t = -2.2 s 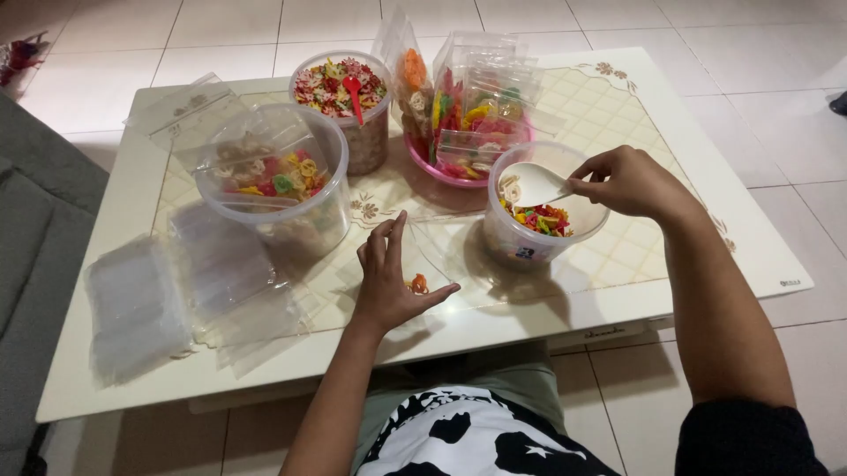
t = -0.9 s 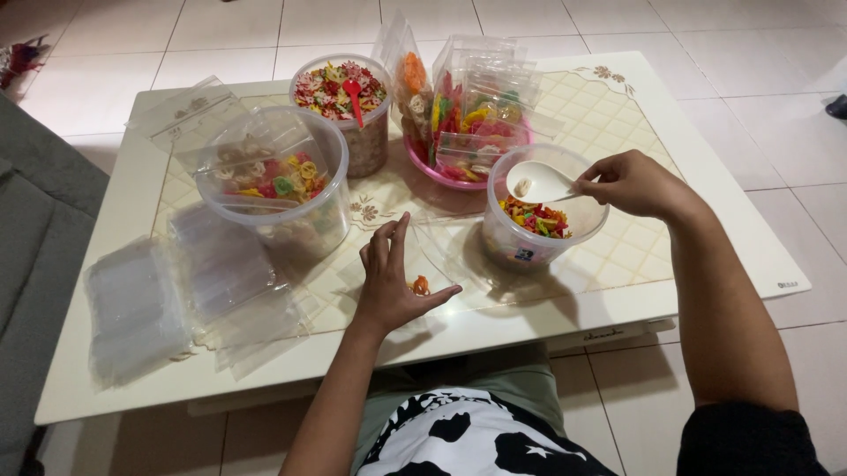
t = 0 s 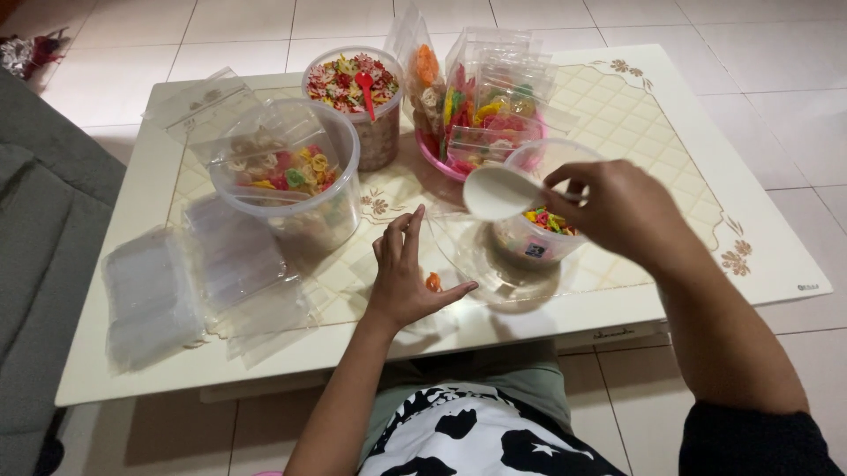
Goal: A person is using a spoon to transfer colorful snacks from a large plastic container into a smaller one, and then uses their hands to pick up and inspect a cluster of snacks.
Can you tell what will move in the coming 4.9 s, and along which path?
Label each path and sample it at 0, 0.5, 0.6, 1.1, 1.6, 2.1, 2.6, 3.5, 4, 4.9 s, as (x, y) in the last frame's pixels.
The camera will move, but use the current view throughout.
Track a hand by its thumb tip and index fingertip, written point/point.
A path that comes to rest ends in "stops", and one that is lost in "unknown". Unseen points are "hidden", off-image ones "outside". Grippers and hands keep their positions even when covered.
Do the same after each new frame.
white plastic spoon: (506, 193) (536, 203) (536, 203) (544, 200) (540, 193) (480, 218) (563, 184) (551, 187) (546, 180) (561, 155)
right hand: (547, 202)/(548, 192) (556, 202)/(561, 194) (554, 203)/(561, 196) (571, 201)/(579, 196) (574, 194)/(580, 197) (517, 224)/(516, 216) (594, 181)/(599, 173) (577, 188)/(588, 182) (584, 180)/(585, 186) (601, 160)/(607, 151)

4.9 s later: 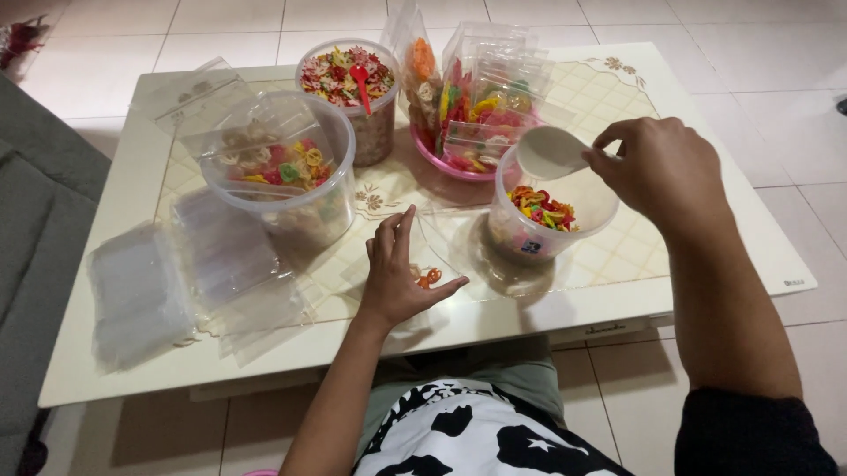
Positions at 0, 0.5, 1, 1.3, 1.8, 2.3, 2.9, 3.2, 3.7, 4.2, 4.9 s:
white plastic spoon: (556, 152) (531, 203) (531, 190) (535, 184) (546, 178) (488, 220) (535, 198) (526, 208) (523, 211) (518, 212) (541, 182)
right hand: (596, 157)/(601, 149) (551, 199)/(557, 192) (560, 190)/(565, 184) (567, 187)/(572, 181) (583, 180)/(586, 185) (523, 226)/(522, 216) (561, 194)/(564, 188) (550, 204)/(559, 198) (544, 207)/(549, 201) (535, 212)/(542, 205) (571, 181)/(578, 187)

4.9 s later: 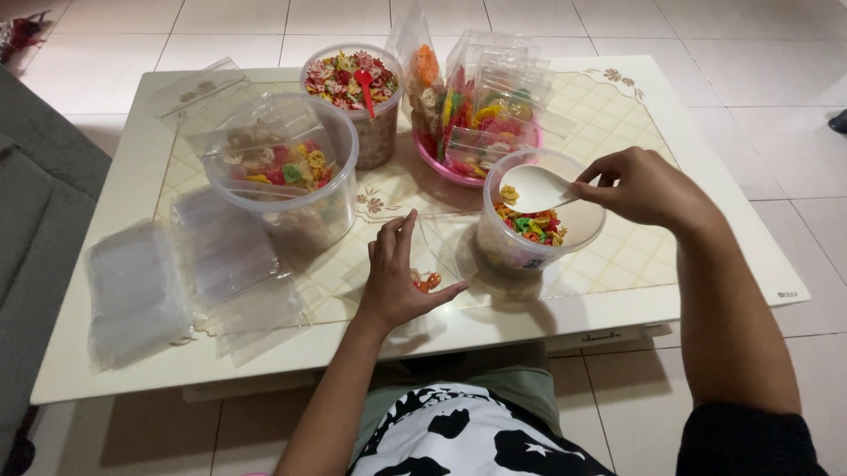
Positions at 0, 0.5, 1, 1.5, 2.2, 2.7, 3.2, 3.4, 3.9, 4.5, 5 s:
white plastic spoon: (540, 189) (493, 223) (551, 190) (517, 215) (532, 207) (544, 201) (549, 198) (539, 204) (523, 227) (509, 220) (529, 222)
right hand: (570, 189)/(577, 195) (528, 225)/(532, 215) (586, 197)/(591, 186) (537, 212)/(543, 207) (557, 207)/(570, 202) (570, 200)/(585, 198) (577, 201)/(589, 203) (567, 206)/(580, 213) (545, 224)/(545, 218) (530, 221)/(534, 215) (551, 222)/(563, 215)

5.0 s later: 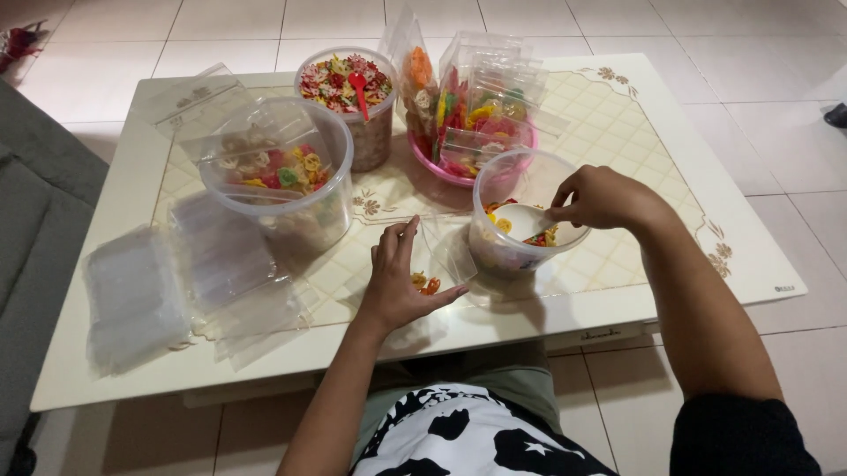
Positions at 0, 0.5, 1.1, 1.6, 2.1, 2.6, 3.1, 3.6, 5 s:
white plastic spoon: (524, 221) (529, 202) (491, 232) (532, 218) (530, 230) (516, 226) (529, 199) (486, 227) (515, 216)
right hand: (546, 220)/(558, 213) (559, 202)/(566, 197) (531, 227)/(530, 219) (561, 210)/(562, 203) (551, 222)/(551, 215) (534, 225)/(536, 219) (560, 198)/(569, 200) (522, 223)/(524, 213) (544, 214)/(544, 208)

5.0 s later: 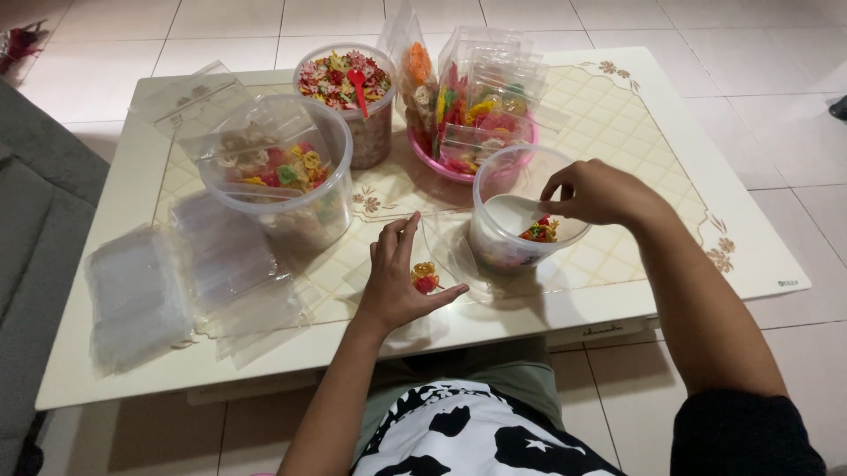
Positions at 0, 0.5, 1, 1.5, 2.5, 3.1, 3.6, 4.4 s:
white plastic spoon: (515, 213) (504, 216) (520, 201) (506, 215) (507, 209) (512, 209) (534, 189) (537, 178)
small clear zip bag with a few snacks: (423, 270) (423, 270) (424, 269) (432, 272) (402, 255) (403, 257) (408, 256) (420, 244)
left hand: (464, 295)/(418, 213) (464, 297)/(420, 214) (464, 295)/(420, 212) (468, 301)/(433, 223) (436, 268)/(395, 200) (438, 269)/(397, 200) (446, 265)/(408, 195) (455, 257)/(423, 181)
right hand: (545, 211)/(544, 205) (524, 216)/(529, 210) (551, 198)/(556, 194) (538, 216)/(542, 209) (533, 206)/(535, 200) (538, 206)/(542, 200) (560, 188)/(570, 192) (568, 180)/(578, 187)

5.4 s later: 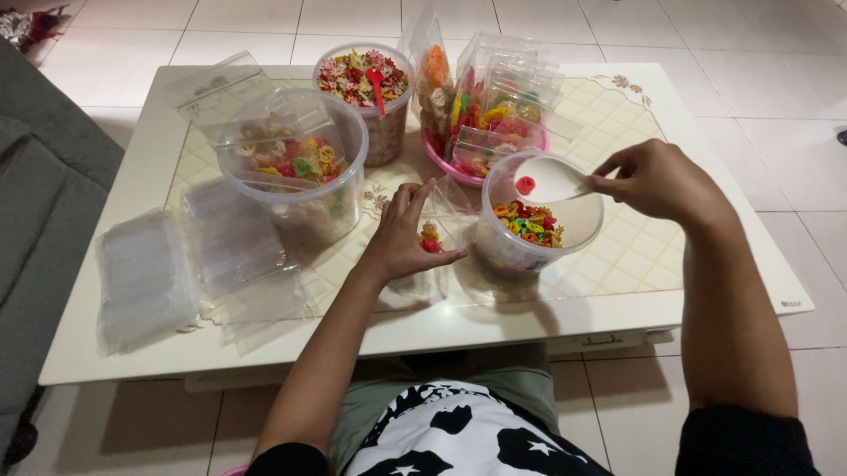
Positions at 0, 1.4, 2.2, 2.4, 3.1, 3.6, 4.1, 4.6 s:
white plastic spoon: (552, 180) (524, 224) (520, 178) (488, 188) (518, 222) (518, 224) (521, 223) (527, 197)
right hand: (583, 183)/(598, 189) (551, 227)/(552, 218) (558, 186)/(560, 178) (524, 193)/(526, 183) (542, 226)/(544, 218) (545, 224)/(545, 218) (542, 225)/(550, 217) (557, 199)/(564, 194)

